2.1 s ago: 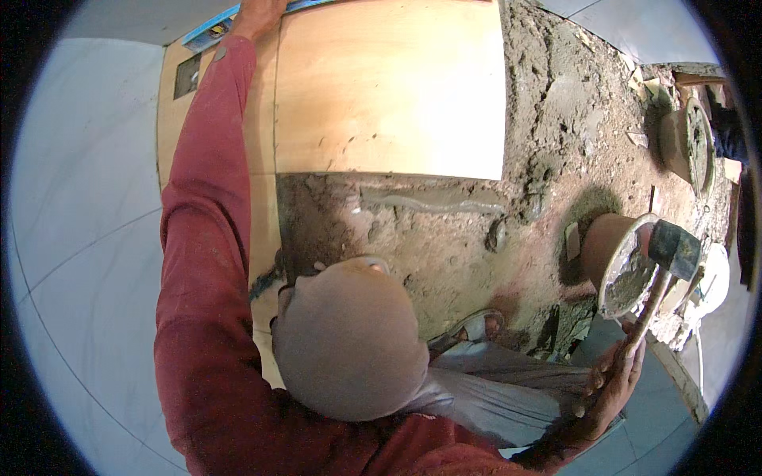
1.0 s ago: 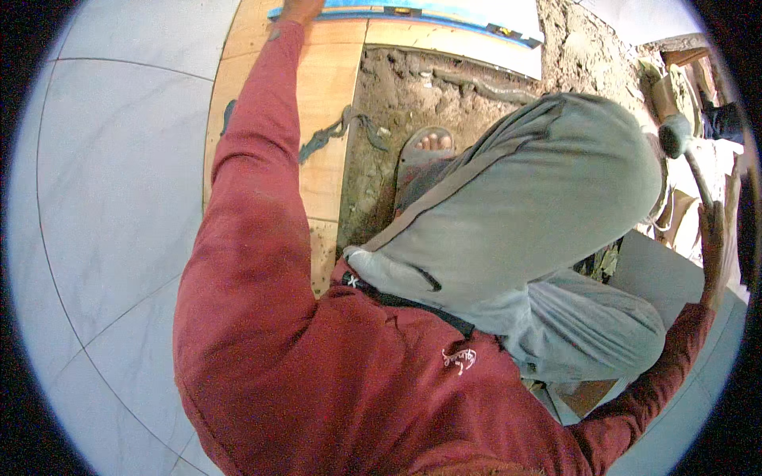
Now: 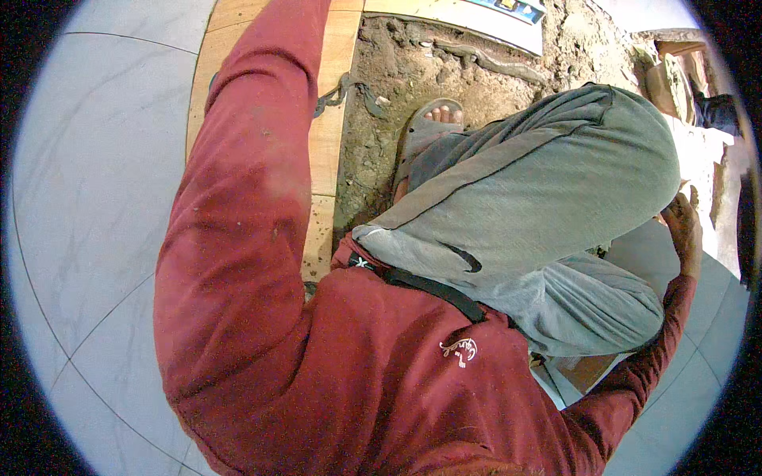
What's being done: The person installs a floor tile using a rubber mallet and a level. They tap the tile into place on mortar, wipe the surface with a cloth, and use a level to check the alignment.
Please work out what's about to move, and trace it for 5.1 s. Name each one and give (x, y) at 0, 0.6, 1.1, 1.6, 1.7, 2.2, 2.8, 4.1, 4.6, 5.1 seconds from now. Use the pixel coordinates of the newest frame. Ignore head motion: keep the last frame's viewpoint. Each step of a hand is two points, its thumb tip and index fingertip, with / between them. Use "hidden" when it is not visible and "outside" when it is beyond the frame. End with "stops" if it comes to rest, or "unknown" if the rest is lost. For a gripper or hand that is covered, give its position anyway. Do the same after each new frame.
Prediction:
blue spirit level: (506, 7) outside (298, 0) outside stops
rubber mallet with wooden handle: (670, 191) (656, 197) (645, 130) (635, 94) (615, 77) outside outside outside outside outside
left hand: outside outside (231, 44)/(228, 40) (323, 2)/outside outside outside outside outside outside outside
right hand: (665, 205)/(671, 199) (662, 219)/(671, 215) (657, 182)/(658, 182) (645, 147)/(638, 146) (632, 122)/(627, 120) (543, 14)/(547, 11) (535, 10)/(537, 6) (533, 14)/(534, 11) (508, 8)/(507, 1) outside

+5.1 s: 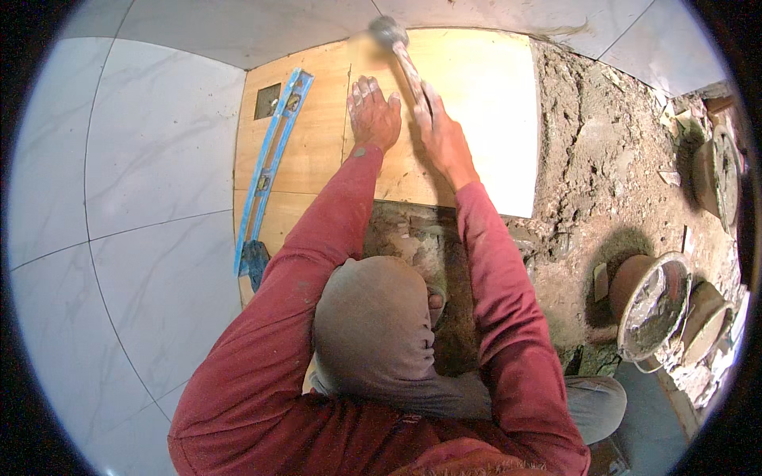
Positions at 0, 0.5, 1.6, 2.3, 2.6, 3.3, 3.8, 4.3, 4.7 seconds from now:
blue spirit level: (265, 170) (265, 170) (265, 170) (265, 170) (260, 160) (300, 89) (370, 46) (342, 70) (324, 69)
rubber mallet with wooden handle: (400, 55) (401, 54) (444, 126) (458, 133) (566, 284) (564, 318) (568, 311) (568, 299) (565, 297)
left hand: (393, 97)/(367, 78) (395, 96)/(370, 78) (397, 122)/(360, 102) (400, 109)/(381, 81) (265, 142)/(256, 130) (311, 86)/(307, 71) (369, 41)/(367, 29) (378, 44)/(380, 35) (383, 42)/(383, 30)
right hand: (414, 111)/(423, 90) (414, 97)/(418, 78) (464, 217)/(478, 213) (484, 236)/(494, 223) (592, 348)/(599, 337) (591, 363)/(601, 369) (584, 364)/(596, 364) (593, 368)/(602, 371) (593, 370)/(601, 374)

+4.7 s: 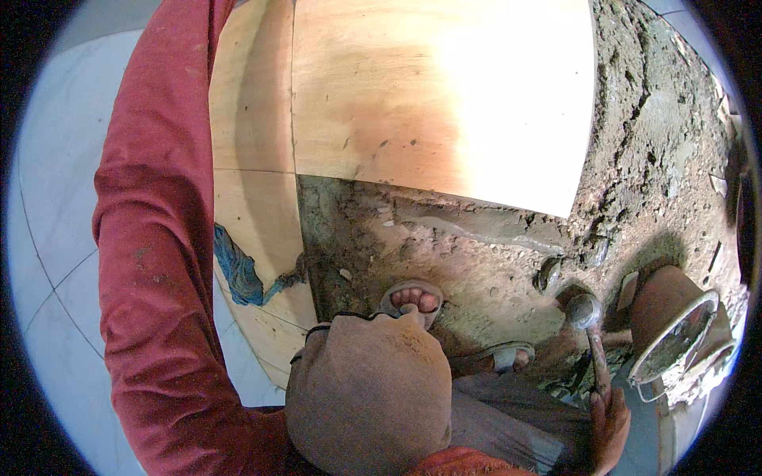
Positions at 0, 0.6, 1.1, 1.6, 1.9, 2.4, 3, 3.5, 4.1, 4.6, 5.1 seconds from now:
blue spirit level: outside (196, 8) (199, 99) (197, 187) (165, 231) stops
rubber mallet with wooden handle: (593, 336) (588, 338) (591, 350) (557, 359) (559, 354) (559, 354) (559, 354) (554, 61) (329, 16) (340, 31) (382, 22)
left hand: outside outside (189, 116)/(186, 102) (198, 198)/(191, 191) (263, 133)/(259, 113) (363, 32)/(321, 11) (325, 51)/(299, 24) (317, 58)/(277, 34) (317, 59)/(280, 35) (315, 54)/(277, 33) (325, 54)/(301, 30)
right hand: (598, 399)/(605, 403) (599, 398)/(608, 397) (597, 395)/(610, 381) (603, 393)/(609, 385) (668, 359)/(675, 350) (661, 368)/(671, 362) (571, 362)/(569, 344) (594, 163)/(603, 123) (340, 68)/(379, 71) (340, 87)/(379, 87) (396, 122)/(424, 115)

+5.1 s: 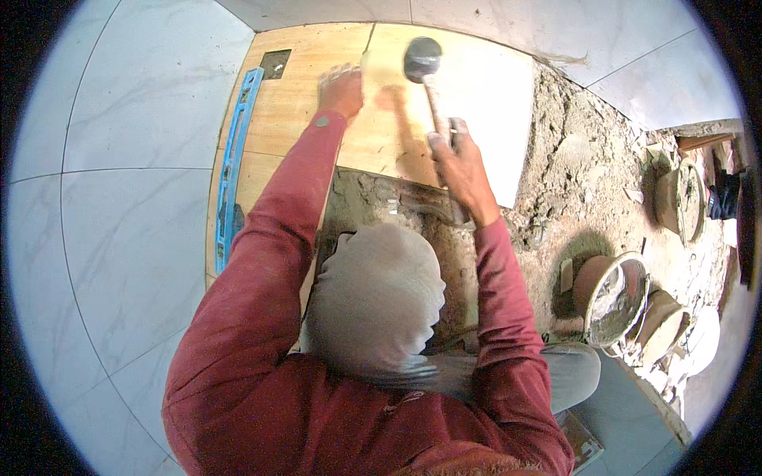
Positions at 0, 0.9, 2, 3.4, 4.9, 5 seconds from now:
rubber mallet with wooden handle: (430, 87) (426, 69) (536, 218) (519, 323) stops
metal mortar trowel: hidden hidden hidden hidden (559, 81) (568, 105)
left hand: (377, 96)/(365, 74) (392, 115)/(378, 98) (430, 139)/(433, 93) (435, 131)/(440, 99) (441, 149)/(445, 98) (438, 147)/(441, 98)
right hand: (440, 131)/(447, 136) (429, 120)/(441, 127) (560, 276)/(561, 254) (501, 394)/(517, 394) (585, 119)/(587, 116) (585, 130)/(587, 129)

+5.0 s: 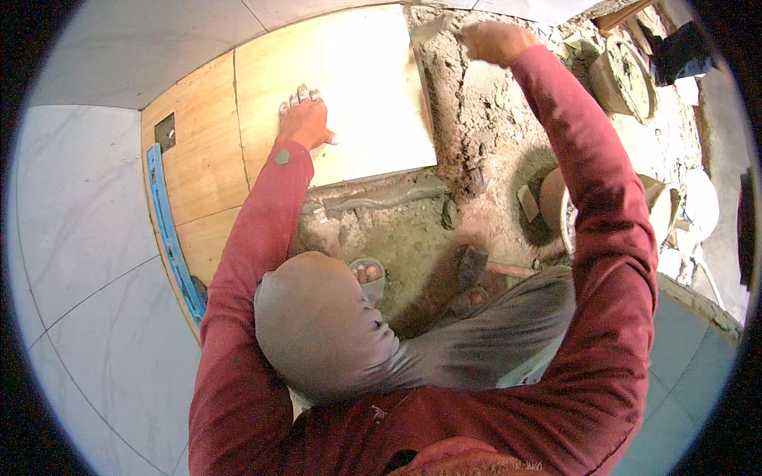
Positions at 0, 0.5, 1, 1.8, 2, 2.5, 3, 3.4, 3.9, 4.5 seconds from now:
metal mortar trowel: (433, 29) (482, 138) (415, 20) (433, 62) (490, 73) (305, 221) (276, 224) (371, 196) (539, 180) (547, 225)
left hand: (324, 142)/(303, 94) (317, 140)/(300, 97) (320, 143)/(300, 95) (325, 139)/(306, 95) (314, 131)/(304, 90) (252, 170)/(261, 116) (258, 169)/(265, 111) (260, 169)/(267, 110) (256, 166)/(261, 133) (208, 307)/(204, 305)
right hand: (464, 44)/(465, 42) (539, 180)/(534, 153) (455, 40)/(449, 37) (471, 102)/(471, 85) (520, 120)/(520, 106) (382, 251)/(375, 227) (314, 262)/(324, 248) (426, 240)/(418, 227) (538, 262)/(547, 246) (544, 266)/(553, 231)

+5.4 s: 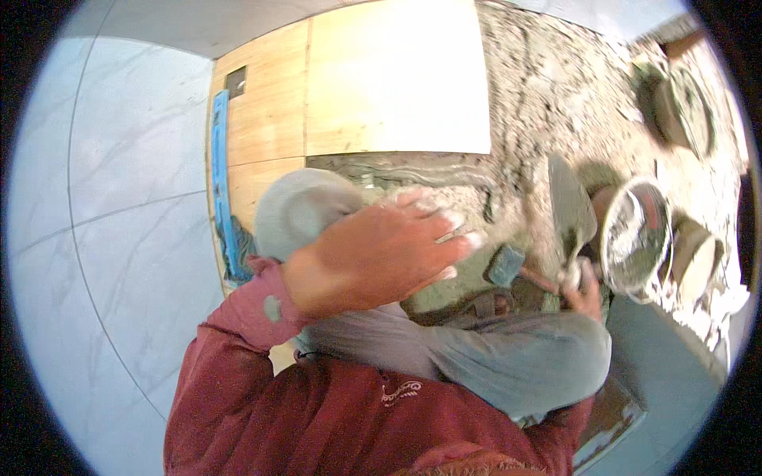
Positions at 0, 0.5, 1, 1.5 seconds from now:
metal mortar trowel: (571, 214) (546, 348) (485, 467) outside
left hand: (443, 269)/(464, 239) (477, 298)/(498, 256) (431, 296)/(448, 280) (429, 364)/(476, 346)
right hand: (565, 277)/(571, 260) (535, 352)/(539, 346) (530, 407)/(531, 399) outside

